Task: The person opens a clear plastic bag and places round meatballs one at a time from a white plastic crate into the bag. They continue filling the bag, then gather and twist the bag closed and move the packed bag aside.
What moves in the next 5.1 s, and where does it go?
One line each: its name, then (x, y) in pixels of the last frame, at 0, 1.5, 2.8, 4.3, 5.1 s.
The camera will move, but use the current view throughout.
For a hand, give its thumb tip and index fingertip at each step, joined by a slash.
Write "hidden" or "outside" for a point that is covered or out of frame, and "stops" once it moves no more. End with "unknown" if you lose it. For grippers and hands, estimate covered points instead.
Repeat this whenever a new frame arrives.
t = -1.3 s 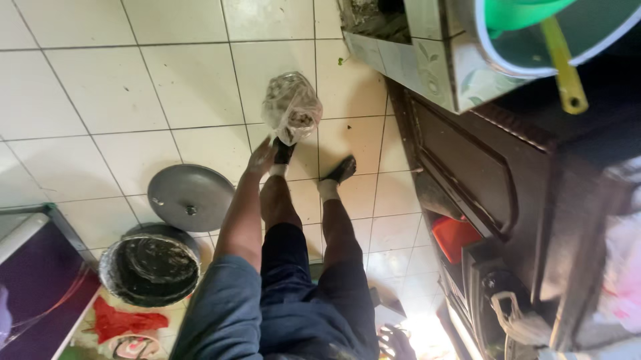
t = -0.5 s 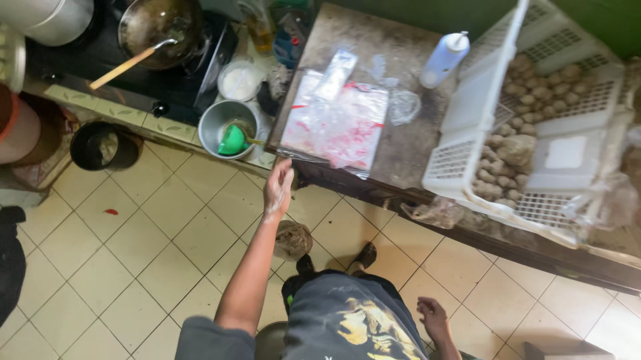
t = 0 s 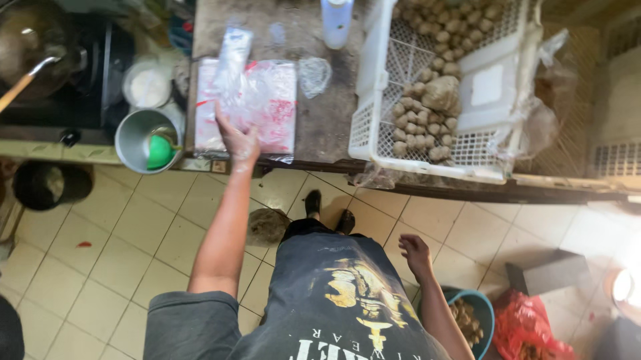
clear plastic bag with red print: (255, 105) (255, 105) (255, 105) (283, 61) (350, 196)
clear plastic bag of brown fried food: (536, 110) (577, 81) (562, 79) stops
left hand: (260, 107)/(203, 71) (350, 160)/(346, 151) (281, 280)/(267, 266) (304, 114)/(277, 81) (295, 174)/(299, 166)
right hand: (397, 227)/(394, 222) (617, 90)/(629, 83) (412, 166)/(423, 155) (286, 68)/(269, 37) (397, 183)/(393, 183)

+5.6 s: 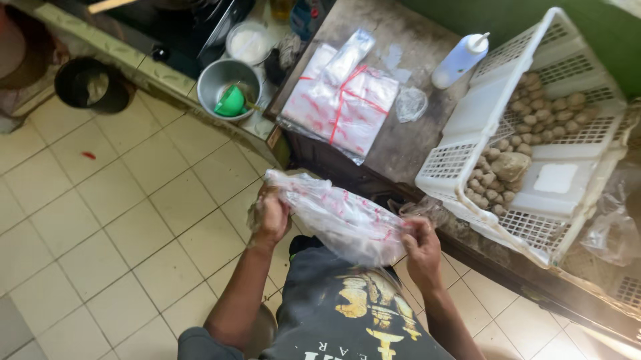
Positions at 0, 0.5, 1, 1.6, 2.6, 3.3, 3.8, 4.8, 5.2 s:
clear plastic bag with red print: (340, 220) (319, 193) (365, 201) (412, 224) (464, 219) (503, 198) (443, 153) (461, 196) (479, 176)
round meatball: hidden hidden hidden hidden hidden hidden (549, 201) (503, 216) hidden
left hand: (280, 179)/(291, 175) (350, 246)/(352, 232) (346, 229)/(341, 219) (349, 197)/(363, 182) (472, 222)/(470, 213) (574, 216)/(567, 239) (501, 161)/(495, 159) (496, 152)/(492, 159) (491, 152)/(487, 146)
right hand: (403, 235)/(410, 217) (363, 208)/(356, 198) (408, 231)/(411, 243) (503, 262)/(511, 269) (489, 196)/(491, 181) (495, 188)/(499, 182) (557, 194)/(541, 191) (498, 201)/(499, 206) (543, 188)/(524, 190)

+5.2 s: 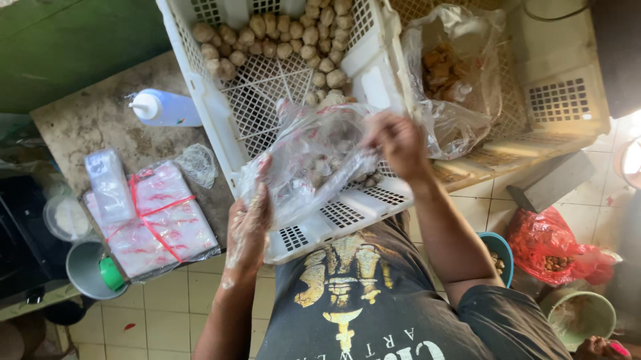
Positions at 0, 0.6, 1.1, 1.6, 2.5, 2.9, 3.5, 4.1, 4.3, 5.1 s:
clear plastic bag with red print: (311, 160) (297, 170) (289, 168) (274, 173) (292, 195) (299, 183) (300, 163) (293, 172) (299, 168) (306, 164)
left hand: (266, 187)/(270, 163) (254, 211)/(262, 190) (249, 214)/(258, 190) (242, 208)/(248, 177) (254, 254)/(244, 227) (267, 248)/(257, 223) (279, 215)/(274, 200) (269, 225)/(271, 205) (279, 224)/(290, 217) (301, 210)/(310, 225)
right hand: (358, 132)/(353, 138) (361, 149)/(359, 141) (345, 140)/(341, 137) (347, 166)/(344, 154) (354, 147)/(350, 165) (339, 159)/(324, 134) (330, 165)/(332, 150) (332, 145)/(325, 149) (355, 159)/(355, 140) (320, 187)/(316, 174)

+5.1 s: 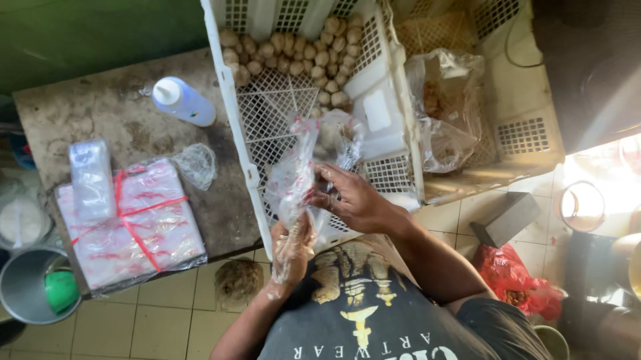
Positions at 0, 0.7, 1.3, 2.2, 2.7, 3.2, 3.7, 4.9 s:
clear plastic bag with red print: (312, 170) (304, 168) (307, 172) (303, 170) (308, 185) (298, 180) (301, 181) (306, 180)
round meatball: hidden hidden hidden (366, 182) (343, 188) hidden hidden hidden
left hand: (301, 217)/(308, 234) (276, 206)/(282, 190) (280, 208)/(288, 201) (283, 208)/(291, 200) (284, 223)/(284, 196) (273, 226)/(280, 211) (286, 231)/(292, 223) (278, 225)/(290, 208)
right hand: (329, 189)/(321, 180) (333, 191)/(329, 181) (343, 165)/(346, 155) (360, 193)/(356, 185) (324, 172)/(321, 161) (358, 184)/(359, 175) (345, 198)/(344, 190) (350, 193)/(340, 172)

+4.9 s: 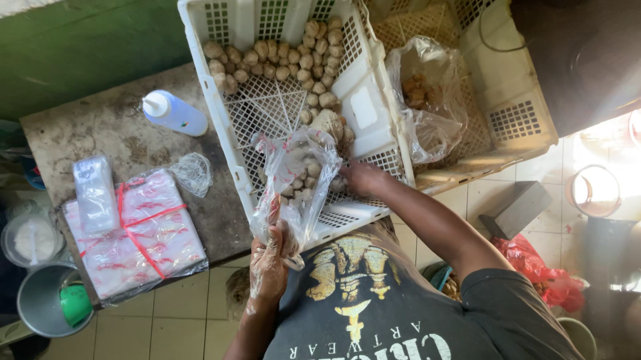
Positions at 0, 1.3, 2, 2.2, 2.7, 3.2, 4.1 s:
clear plastic bag with red print: (295, 180) (275, 186) (287, 174) (287, 176) (285, 174) stops
left hand: (270, 225)/(283, 209) (264, 216)/(260, 192) (284, 223)/(262, 162) (284, 224)/(262, 163) (288, 226)/(259, 162) stops
right hand: (346, 192)/(335, 172) (303, 174)/(292, 164) (344, 200)/(344, 192) (332, 206)/(325, 200) (327, 204)/(335, 192) (328, 194)/(344, 193) (333, 171)/(323, 156)

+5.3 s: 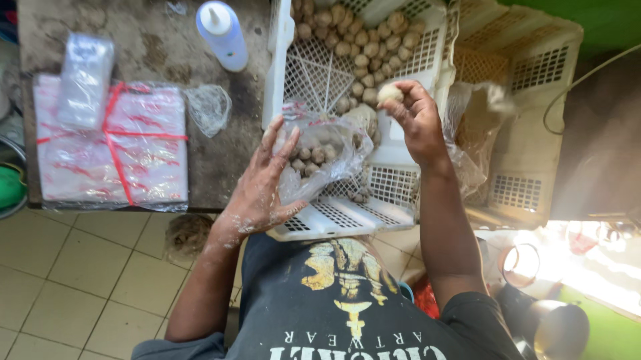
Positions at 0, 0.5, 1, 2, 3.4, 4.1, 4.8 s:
right hand: (375, 106)/(380, 90) (332, 113)/(327, 95) (332, 166)/(318, 141) (357, 191)/(356, 166) (405, 160)/(384, 143) (349, 160)/(343, 149) (360, 153)/(354, 126)

